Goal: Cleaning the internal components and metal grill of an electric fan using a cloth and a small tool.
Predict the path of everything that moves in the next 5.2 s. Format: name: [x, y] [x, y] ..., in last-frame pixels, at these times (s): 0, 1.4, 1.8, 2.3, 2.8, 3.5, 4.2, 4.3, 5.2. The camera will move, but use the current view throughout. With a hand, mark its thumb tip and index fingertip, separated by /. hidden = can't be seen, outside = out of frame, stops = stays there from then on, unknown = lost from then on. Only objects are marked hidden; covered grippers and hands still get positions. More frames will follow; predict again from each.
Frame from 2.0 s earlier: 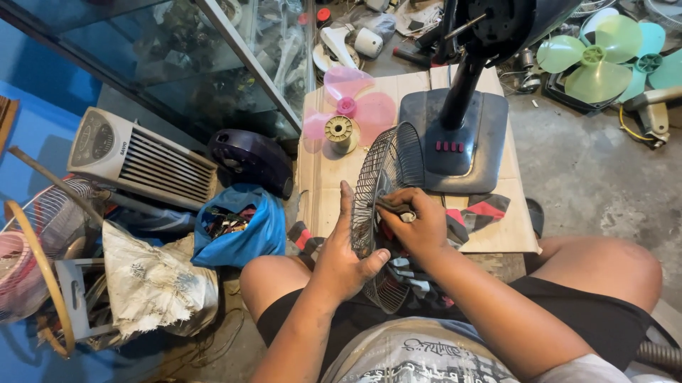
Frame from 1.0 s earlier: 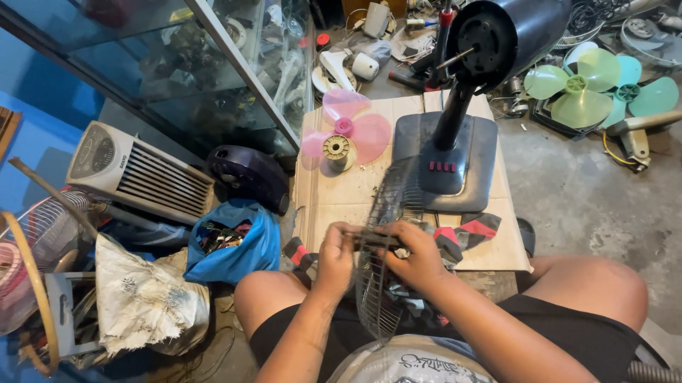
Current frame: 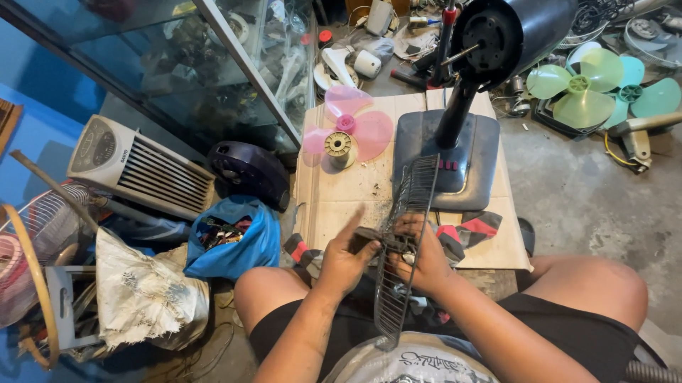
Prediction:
black wire fan grill: [401, 245] [385, 250] [382, 250] [394, 245] [398, 248] [402, 247] [394, 246] [391, 245] [386, 232]
red and grey striped cloth: [410, 289] [406, 310] [406, 314] [409, 305] [414, 308] [418, 306] [408, 308] [409, 305] [413, 282]
left hand: [384, 245]/[366, 208] [400, 288]/[374, 216] [394, 284]/[370, 217] [410, 287]/[380, 213] [415, 294]/[378, 208] [419, 294]/[387, 205] [409, 289]/[377, 206] [406, 291]/[374, 206] [380, 258]/[355, 195]
right hand: [387, 254]/[394, 231] [394, 246]/[375, 232] [379, 274]/[375, 247] [388, 243]/[391, 232] [383, 250]/[388, 237] [388, 245]/[391, 236] [379, 245]/[384, 240] [380, 244]/[383, 238] [393, 231]/[398, 223]

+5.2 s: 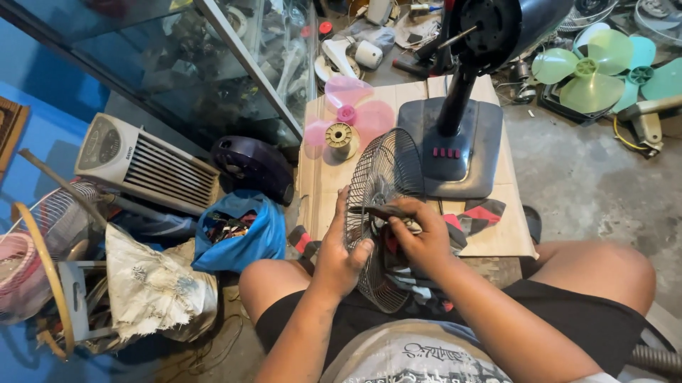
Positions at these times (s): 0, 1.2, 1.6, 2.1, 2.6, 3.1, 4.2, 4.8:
left hand: [373, 243]/[348, 183] [368, 247]/[347, 190] [369, 247]/[346, 190] [380, 252]/[365, 201] [379, 260]/[355, 199] [366, 221]/[367, 214] [361, 211]/[355, 199] [371, 236]/[368, 180]
right hand: [389, 218]/[394, 210] [396, 211]/[408, 190] [390, 220]/[392, 200] [385, 225]/[385, 212] [381, 224]/[384, 210] [381, 229]/[383, 215] [394, 234]/[396, 210] [391, 228]/[401, 209]

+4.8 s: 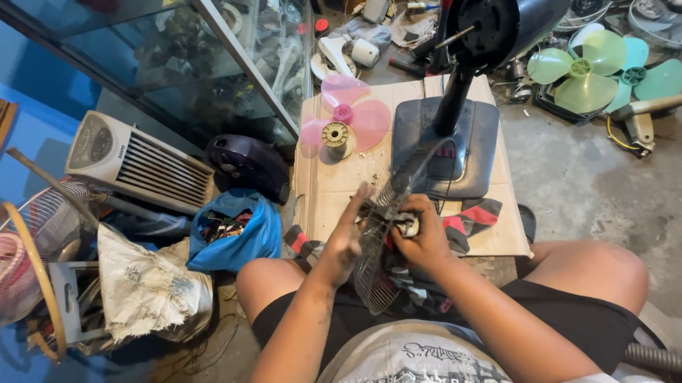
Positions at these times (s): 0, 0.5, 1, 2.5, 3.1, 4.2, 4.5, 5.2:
red and grey striped cloth: [413, 274] [410, 276] [409, 277] [411, 277] [415, 277] [415, 277] [416, 277] [422, 258]
left hand: [376, 238]/[372, 180] [394, 255]/[370, 185] [397, 251]/[368, 182] [410, 260]/[374, 186] [401, 255]/[365, 188] [401, 255]/[368, 191] [408, 262]/[374, 193] [394, 245]/[360, 190]
right hand: [394, 228]/[404, 210] [386, 230]/[386, 220] [375, 226]/[377, 212] [378, 217]/[384, 208] [384, 230]/[385, 217] [392, 224]/[393, 208] [389, 229]/[391, 214] [430, 204]/[445, 208]

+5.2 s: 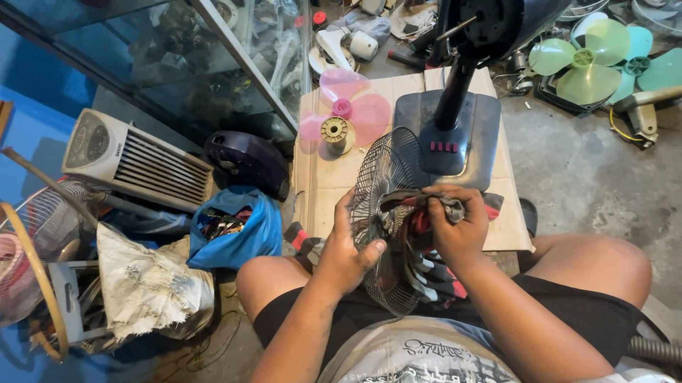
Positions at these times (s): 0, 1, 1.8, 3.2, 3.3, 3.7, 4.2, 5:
left hand: [393, 241]/[359, 185] [394, 248]/[362, 188] [405, 248]/[366, 189] [402, 252]/[372, 195] [400, 252]/[370, 197] [406, 249]/[371, 197] stops
right hand: [431, 198]/[446, 202] [407, 202]/[420, 203] [395, 209]/[400, 194] [390, 219]/[386, 203] [391, 218]/[392, 201] [410, 197]/[411, 195] [404, 204]/[426, 203] [390, 209]/[400, 197]

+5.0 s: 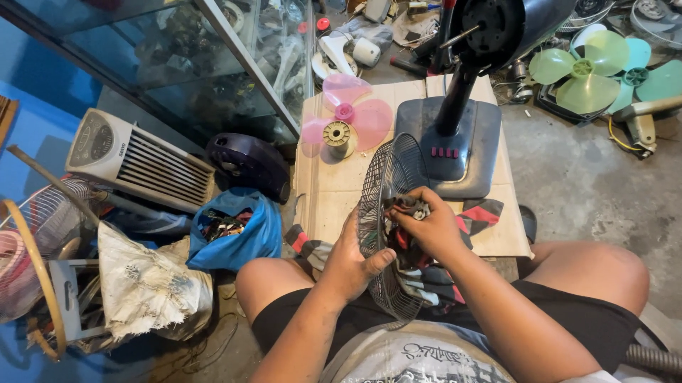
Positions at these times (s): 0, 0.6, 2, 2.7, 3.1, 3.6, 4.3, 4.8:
black wire fan grill: [382, 223] [382, 223] [389, 232] [397, 232] [399, 226] [390, 224] stops
red and grey striped cloth: [424, 266] [425, 267] [426, 272] [427, 275] [426, 274] [422, 279] [414, 279] [415, 279]
left hand: [410, 251]/[370, 200] [408, 253]/[368, 200] [369, 217]/[370, 209] [357, 209]/[367, 207] [397, 229]/[353, 173] [408, 254]/[370, 191] [405, 257]/[365, 190] [405, 257]/[361, 182]
right hand: [392, 213]/[401, 201] [392, 224]/[396, 207] [390, 228]/[392, 208] [393, 222]/[400, 202] [396, 221]/[413, 198] [395, 235]/[385, 221] [386, 224]/[381, 217] [392, 226]/[388, 217]

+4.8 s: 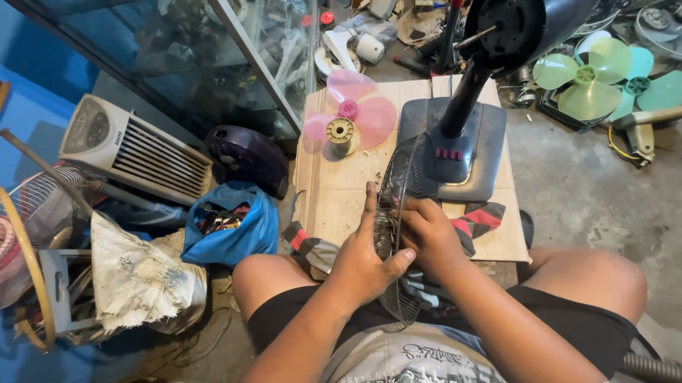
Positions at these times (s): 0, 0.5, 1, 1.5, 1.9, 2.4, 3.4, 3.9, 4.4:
black wire fan grill: [394, 223] [405, 223] [389, 224] [386, 222] [381, 223] [340, 191] [279, 178] [265, 177] [268, 188]
red and grey striped cloth: [422, 279] [429, 285] [422, 285] [426, 257] [418, 264] [458, 254] [433, 247] stops
small green-handled tool: hidden hidden hidden hidden hidden [378, 230] [378, 219] [380, 223] [360, 222]
left hand: [416, 256]/[371, 179] [425, 263]/[383, 182] [398, 248]/[360, 184] [362, 240]/[355, 191] [356, 239]/[344, 195] [280, 216]/[273, 174] [198, 206]/[209, 185] [195, 208]/[198, 193] [196, 232]/[191, 204]
right hand: [398, 224]/[395, 215] [401, 218]/[396, 210] [396, 233]/[393, 221] [415, 201]/[415, 190] [397, 217]/[405, 216] [558, 193]/[545, 183] [366, 247]/[375, 230] [390, 253]/[397, 239] [368, 244]/[378, 240]

